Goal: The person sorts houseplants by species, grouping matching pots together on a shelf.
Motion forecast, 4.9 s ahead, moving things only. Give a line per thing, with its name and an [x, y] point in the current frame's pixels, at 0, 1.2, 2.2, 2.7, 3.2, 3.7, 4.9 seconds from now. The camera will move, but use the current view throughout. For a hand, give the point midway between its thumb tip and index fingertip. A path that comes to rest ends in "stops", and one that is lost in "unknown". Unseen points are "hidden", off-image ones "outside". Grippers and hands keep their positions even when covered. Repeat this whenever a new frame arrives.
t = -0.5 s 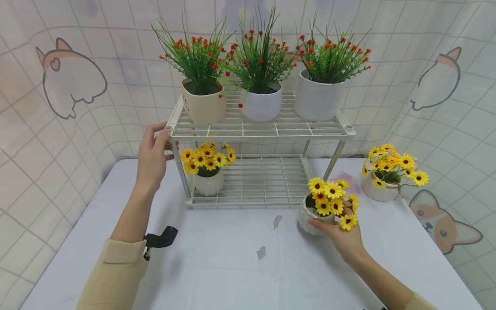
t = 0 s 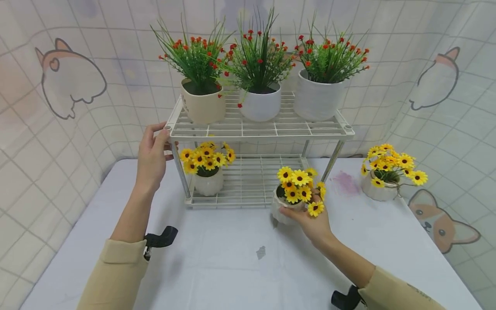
yellow sunflowers in ribbed white pot: [294, 197] [259, 173] stops
right hand: [288, 194] [255, 173] [273, 187] [307, 187] [348, 189] [377, 187] [384, 181]

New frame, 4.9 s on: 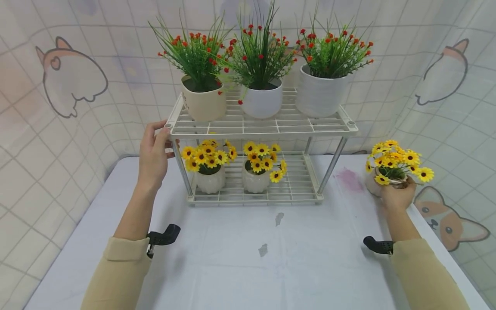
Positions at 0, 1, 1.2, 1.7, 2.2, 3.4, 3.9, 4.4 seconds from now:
yellow sunflowers in white pot with twine: [391, 170] [388, 173] [384, 174] [369, 177] [362, 185] [306, 183] [298, 176] hidden
right hand: [389, 178] [387, 178] [384, 181] [369, 181] [358, 191] [309, 186] [302, 178] unknown

